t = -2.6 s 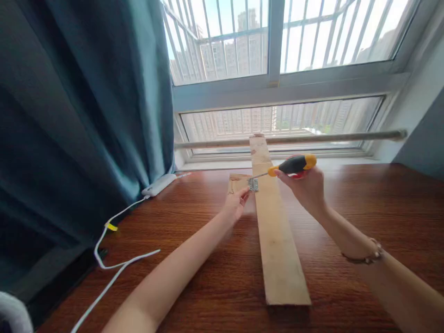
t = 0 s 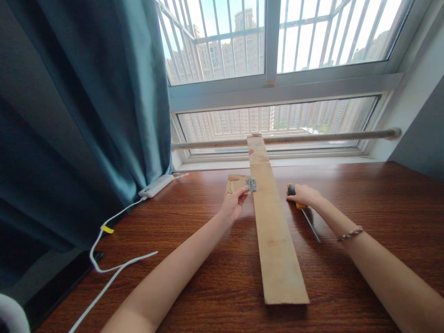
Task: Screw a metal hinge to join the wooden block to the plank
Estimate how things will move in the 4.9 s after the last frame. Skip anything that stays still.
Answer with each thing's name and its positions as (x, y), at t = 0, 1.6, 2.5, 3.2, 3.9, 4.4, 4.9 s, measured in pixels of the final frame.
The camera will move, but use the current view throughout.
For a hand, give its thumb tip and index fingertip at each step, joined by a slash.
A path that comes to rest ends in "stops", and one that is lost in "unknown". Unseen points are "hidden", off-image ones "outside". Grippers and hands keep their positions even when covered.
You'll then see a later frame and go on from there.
small wooden block: (237, 183) (236, 184) (235, 184) (235, 184) (237, 188) (234, 190) (196, 214)
small metal screws: hidden hidden hidden hidden hidden (269, 178) (231, 225)
left hand: (247, 188)/(243, 181) (248, 188)/(244, 181) (247, 188)/(244, 181) (248, 188)/(244, 181) (249, 191)/(243, 185) (244, 194)/(239, 187) (201, 215)/(198, 211)
right hand: (287, 198)/(295, 194) (253, 173)/(256, 172) (249, 180)/(244, 182) (249, 180)/(245, 180) (251, 176)/(247, 176) (266, 168)/(270, 170) (218, 224)/(222, 222)

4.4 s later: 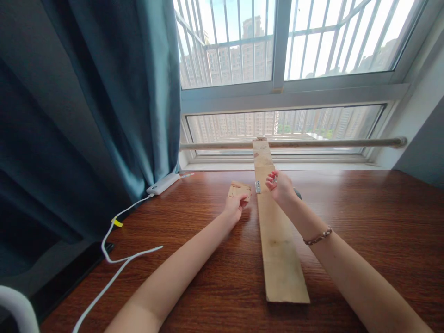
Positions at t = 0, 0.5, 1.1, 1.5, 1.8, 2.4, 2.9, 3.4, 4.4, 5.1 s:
black and yellow screwdriver: (298, 195) (298, 195) (298, 195) (298, 195) (298, 195) (298, 195) (304, 210) (302, 197) (294, 161) (293, 161)
small wooden block: (239, 191) (201, 212) (198, 216) (202, 216) (196, 216) stops
small metal screws: (273, 180) (235, 224) (210, 216) (212, 215) (212, 215) (212, 215) (212, 215) (212, 215) hidden hidden
left hand: (248, 195)/(244, 188) (206, 214)/(204, 209) (199, 219)/(197, 211) (198, 219)/(201, 210) (213, 230)/(218, 217) (212, 228)/(215, 212) (246, 187)/(249, 190) (250, 181)/(255, 184) (255, 184)/(256, 184) (255, 184)/(256, 183)
right hand: (271, 171)/(274, 173) (223, 223)/(227, 221) (209, 221)/(207, 217) (211, 216)/(210, 201) (228, 215)/(226, 204) (297, 181)/(296, 182) (296, 206)/(303, 206) unknown

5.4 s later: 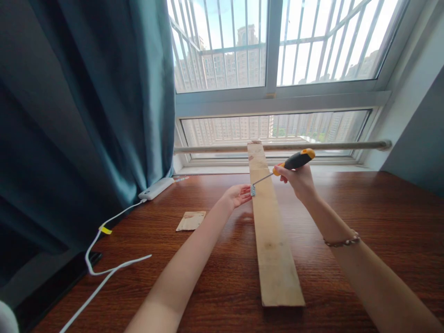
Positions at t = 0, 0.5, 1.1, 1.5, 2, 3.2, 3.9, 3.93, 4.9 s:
right hand: (276, 167)/(278, 168) (278, 170)/(281, 166) (281, 164)/(284, 166) (277, 169)/(280, 169) (275, 169)/(279, 170) (271, 176)/(275, 172) (274, 168)/(280, 173) (274, 168)/(281, 173) unknown

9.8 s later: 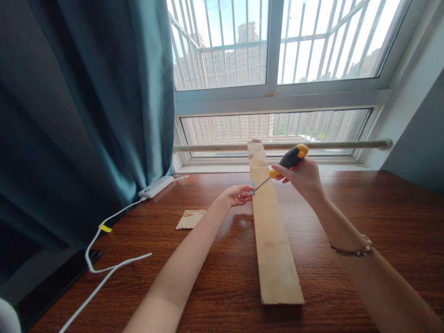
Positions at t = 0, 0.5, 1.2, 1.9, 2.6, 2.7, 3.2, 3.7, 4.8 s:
black and yellow screwdriver: (281, 166) (278, 167) (286, 166) (286, 200) (281, 206) (281, 205) (275, 217) stops
right hand: (272, 166)/(280, 167) (273, 171)/(278, 170) (282, 158)/(290, 166) (278, 191)/(284, 190) (275, 198)/(282, 196) (276, 197)/(283, 190) (255, 184)/(252, 184) (255, 184)/(254, 185) (254, 193)/(254, 193)

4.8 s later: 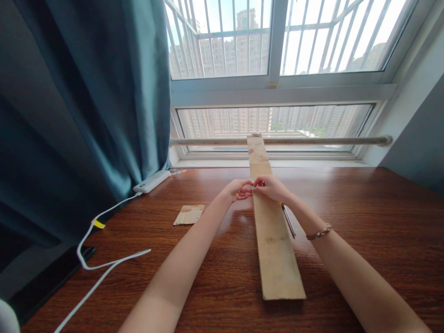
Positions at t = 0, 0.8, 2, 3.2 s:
metal hinge: (253, 188) (253, 185) (187, 208) (190, 213)
small metal screws: (255, 187) (267, 176) (221, 221) hidden
left hand: (254, 184)/(253, 186) (255, 185)/(253, 187) (193, 207)/(191, 211) (194, 215)/(193, 212)
right hand: (254, 188)/(255, 189) (264, 167)/(268, 170) (222, 218)/(218, 215) unknown

